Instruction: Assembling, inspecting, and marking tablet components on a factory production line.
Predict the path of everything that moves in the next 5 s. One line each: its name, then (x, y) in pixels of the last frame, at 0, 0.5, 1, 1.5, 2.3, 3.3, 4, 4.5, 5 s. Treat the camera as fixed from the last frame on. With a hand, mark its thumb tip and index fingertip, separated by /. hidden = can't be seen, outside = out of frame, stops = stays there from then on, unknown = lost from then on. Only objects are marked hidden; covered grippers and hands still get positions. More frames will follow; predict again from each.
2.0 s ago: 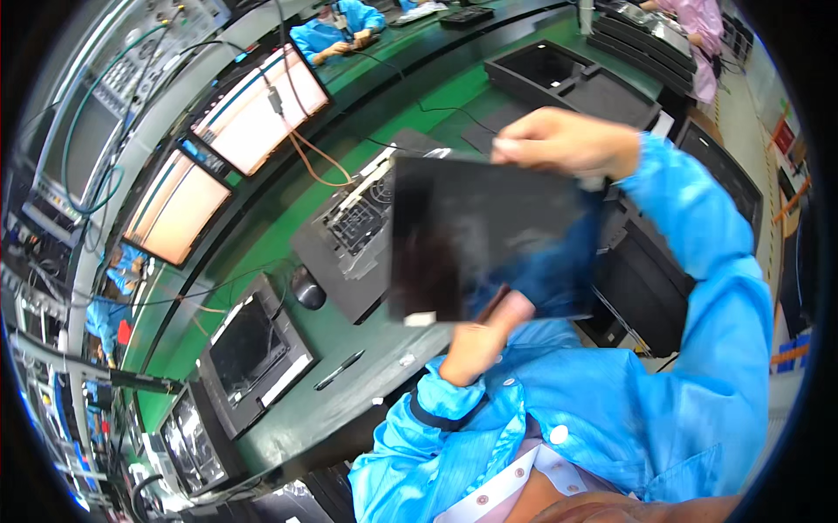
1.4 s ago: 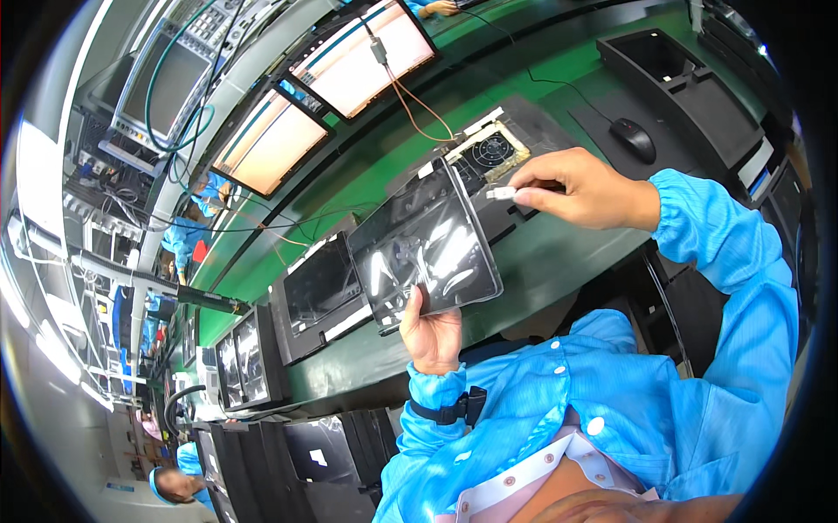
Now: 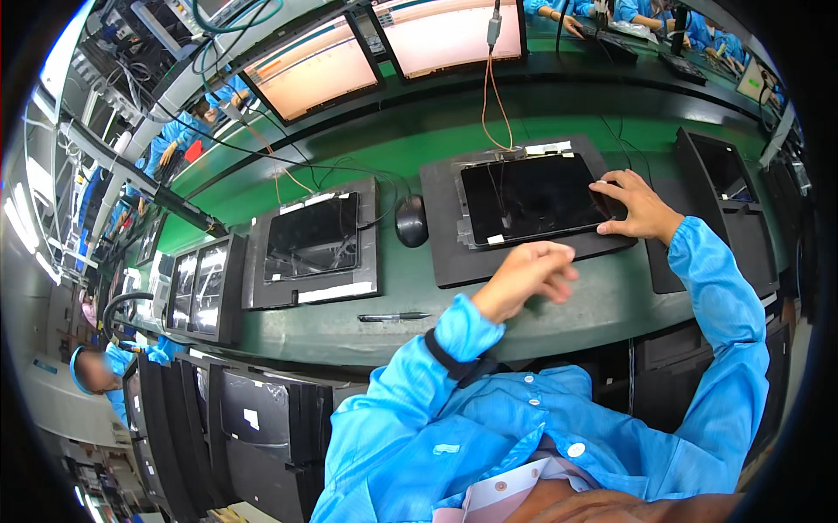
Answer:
left hand: (569, 256)/(571, 259) (511, 256)/(471, 196) (508, 248)/(475, 194) (515, 243)/(478, 189) (613, 375)/(610, 369) (483, 324)/(471, 336) (358, 265)/(370, 288) (278, 267)/(286, 283) (266, 272)/(274, 287)
right hand: (604, 232)/(595, 187) (604, 232)/(594, 187) (598, 237)/(591, 188) (595, 210)/(594, 162) (428, 199)/(426, 195) (537, 288)/(539, 287) (397, 409)/(400, 348) (416, 411)/(406, 399) (396, 419)/(392, 404)

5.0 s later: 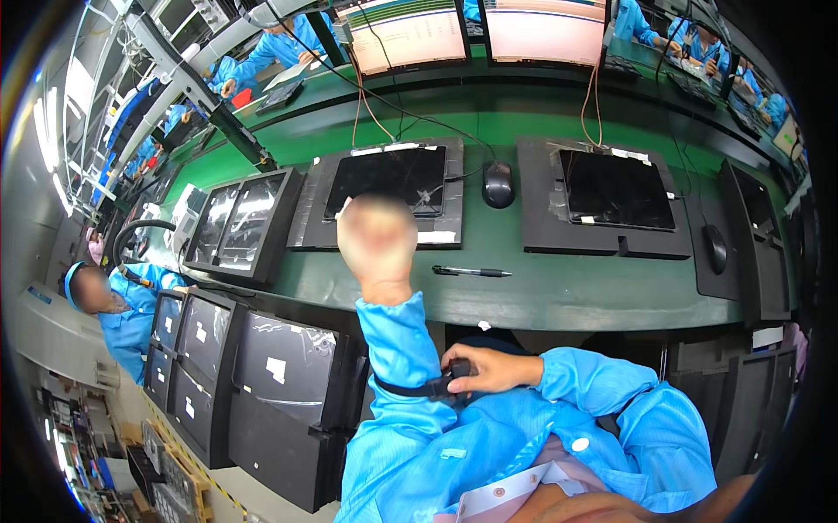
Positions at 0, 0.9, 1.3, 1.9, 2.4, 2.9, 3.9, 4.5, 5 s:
black tablet with gray labeled back: (386, 180) (397, 179) (257, 264) (274, 451) (266, 455) (268, 454) stops
black tablet with white stickers: (757, 207) (757, 207) (757, 207) (757, 207) (757, 207) (757, 207) (749, 207) (778, 172) (392, 284)
black cable with black plug: (453, 179) (451, 157) (468, 192) stops
left hand: (343, 199)/(352, 215) (419, 211)/(404, 173) (253, 306)/(254, 302) (240, 455)/(255, 449) (236, 453)/(246, 460) (266, 426)/(257, 412) (500, 336)/(500, 328) (608, 301)/(597, 234) (407, 322)/(400, 293)
right hand: (448, 388)/(440, 373) (457, 162)/(460, 153) (478, 163)/(484, 142) (484, 190)/(490, 167) (480, 192)/(486, 171) (659, 124)/(664, 125) (762, 217)/(762, 224) unknown

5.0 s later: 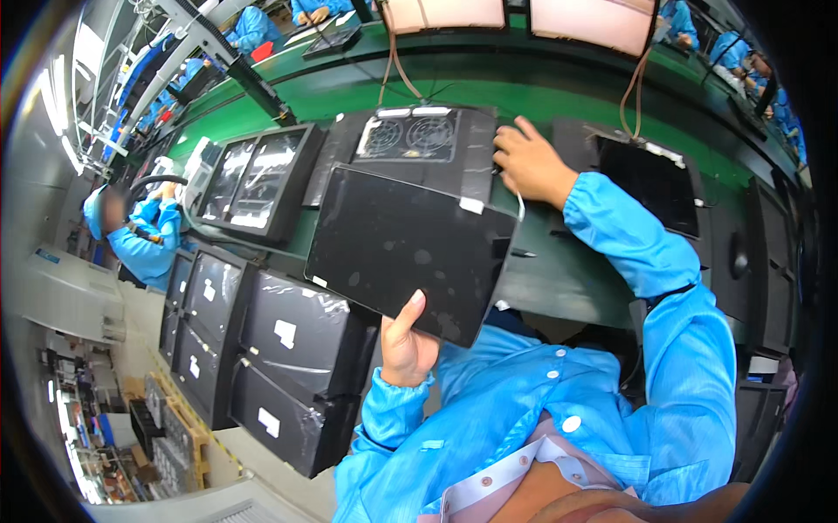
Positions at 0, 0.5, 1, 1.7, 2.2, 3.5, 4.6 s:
black tablet with white stickers: (410, 254) (375, 214) (463, 298) (460, 305) (469, 237) (409, 149) (409, 149)
black pen: (521, 254) (521, 254) (521, 254) (521, 254) hidden (494, 241) (282, 409)
black cable with black plug: (499, 163) (460, 199) (530, 236) (529, 256) (534, 182) hidden hidden
left hand: (424, 296)/(419, 265) (367, 247)/(374, 233) (427, 349)/(419, 339) (426, 351)/(419, 336) (423, 263)/(414, 237) (441, 225)/(408, 205) (347, 431)/(285, 428)
right hand: (504, 168)/(500, 159) (477, 214)/(467, 193) (552, 234)/(537, 224) (551, 250)/(532, 253) (522, 235)/(506, 218) (508, 259)/(524, 233) (279, 423)/(276, 419)

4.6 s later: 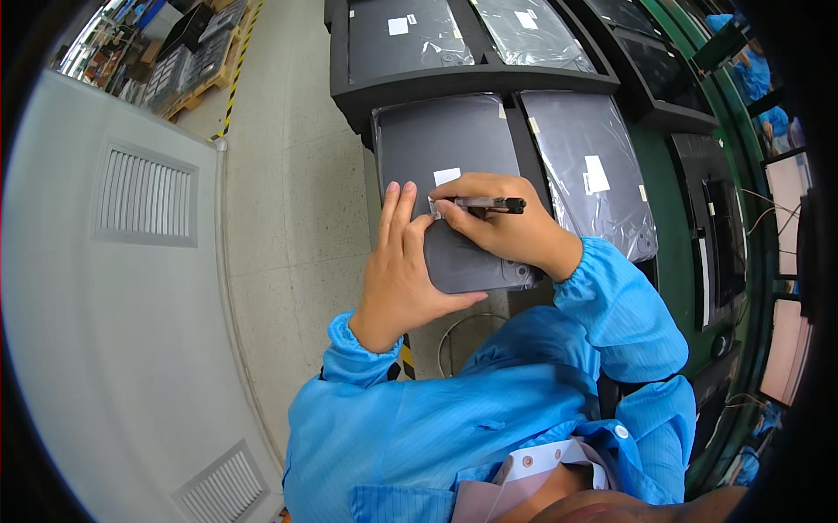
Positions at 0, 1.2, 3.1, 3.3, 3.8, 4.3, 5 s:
black pen: (482, 204) (705, 281) (682, 324) stops
black foam tray with one tablet: hidden hidden hidden hidden (685, 500) (692, 510) outside
left hand: (479, 293)/(436, 212) (520, 339)/(529, 293) (530, 280)/(555, 309) (590, 254)/(593, 272) (626, 372)/(630, 371) (642, 406)/(644, 406) (639, 432)/(644, 427)
right hand: (448, 204)/(443, 193) (693, 266)/(689, 274) (656, 338)/(677, 319) (727, 437)/(730, 435) (680, 475)/(681, 482) outside outside

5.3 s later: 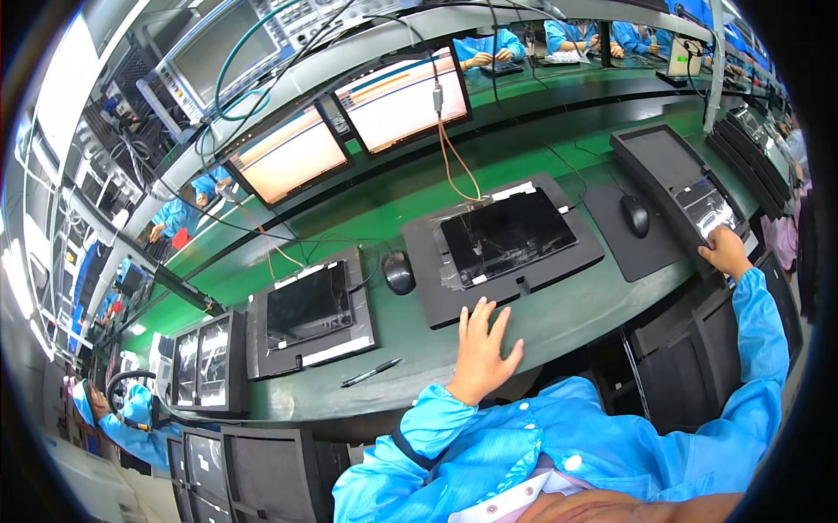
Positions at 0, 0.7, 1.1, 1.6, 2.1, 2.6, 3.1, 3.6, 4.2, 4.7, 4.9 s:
black tablet in clear film: (507, 235) (507, 235) (501, 228) (262, 435) (260, 483) (267, 474) stops
black tablet in clear film: hidden hidden hidden hidden hidden hidden hidden (773, 314) (775, 281) (596, 305) (496, 319)
black cable with white plug: (564, 209) (566, 209) (566, 194) (582, 213) (597, 232) (597, 232) (597, 232) (597, 232) (597, 232) (601, 240) (602, 243)
left hand: (517, 341)/(508, 311) (516, 305)/(495, 275) (534, 261)/(519, 224) (229, 454)/(239, 437) (237, 495)/(228, 494) (460, 355)/(458, 351) (482, 349)/(482, 343) (465, 341)/(464, 338) (470, 340)/(471, 336) (446, 272)/(536, 294) (460, 341)/(470, 318)
right hand: (699, 254)/(713, 248) (573, 221)/(564, 209) (571, 200)/(566, 193) unknown

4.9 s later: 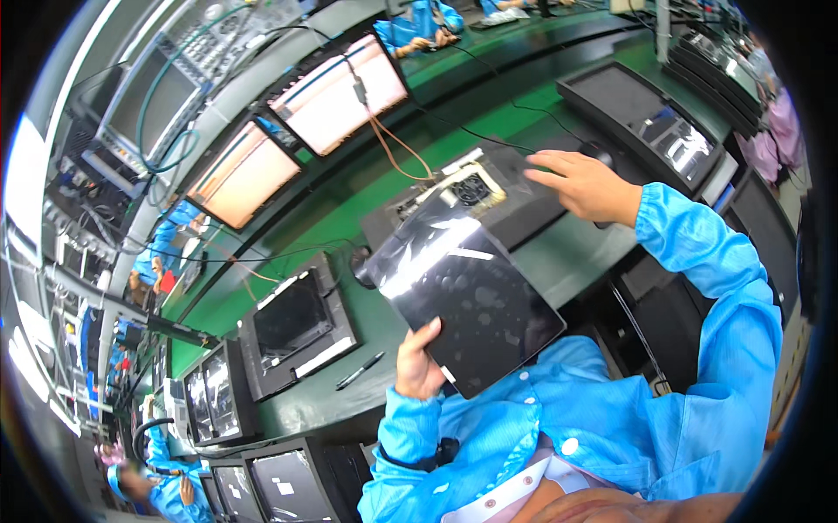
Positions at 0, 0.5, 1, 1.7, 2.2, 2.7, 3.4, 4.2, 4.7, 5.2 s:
black tablet in clear film: (465, 294) (420, 344) (457, 377) (470, 390) (475, 379) (478, 232) (468, 212) (456, 204) stops
black cable with white plug: (564, 194) (570, 200) (500, 289) (492, 337) (494, 322) (517, 160) (516, 169) stops
left hand: (433, 324)/(440, 299) (409, 368)/(403, 346) (437, 414)/(429, 402) (451, 422)/(443, 411) (454, 411)/(444, 400) (410, 236)/(373, 222) (462, 263)/(419, 234) (465, 310)/(447, 289) (446, 337)/(437, 354) (334, 350)/(301, 333)
right hand: (556, 194)/(534, 176) (576, 199)/(571, 195) (520, 289)/(505, 281) (511, 336)/(510, 326) (505, 324)/(501, 313) (531, 188)/(519, 190) (536, 214)/(531, 181) (518, 184)/(512, 154) (548, 259)/(558, 248) (373, 276)/(365, 266)

